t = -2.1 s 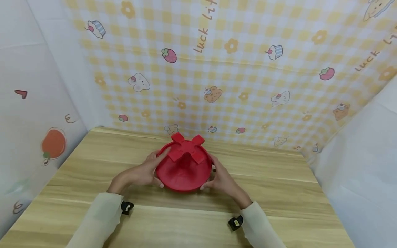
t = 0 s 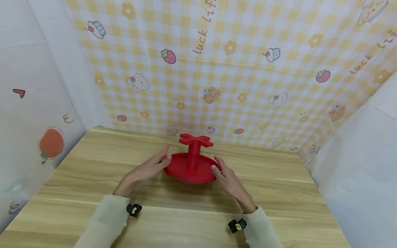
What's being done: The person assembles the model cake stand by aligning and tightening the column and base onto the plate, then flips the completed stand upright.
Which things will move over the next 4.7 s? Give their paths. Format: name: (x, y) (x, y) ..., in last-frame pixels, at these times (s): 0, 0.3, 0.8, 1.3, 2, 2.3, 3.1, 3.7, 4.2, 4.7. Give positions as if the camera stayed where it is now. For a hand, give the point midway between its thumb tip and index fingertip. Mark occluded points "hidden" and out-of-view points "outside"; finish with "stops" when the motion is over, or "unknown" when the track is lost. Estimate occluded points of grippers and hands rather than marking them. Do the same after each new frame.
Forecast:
red model cake stand: (192, 163) (194, 161) (196, 158) (196, 153) (196, 152) (198, 152) (199, 150) (200, 151) (198, 156) (198, 157)
right hand: (211, 160) (215, 156) (222, 150) (220, 154) (218, 153) (221, 153) (222, 152) (224, 151) (221, 155) (221, 154)

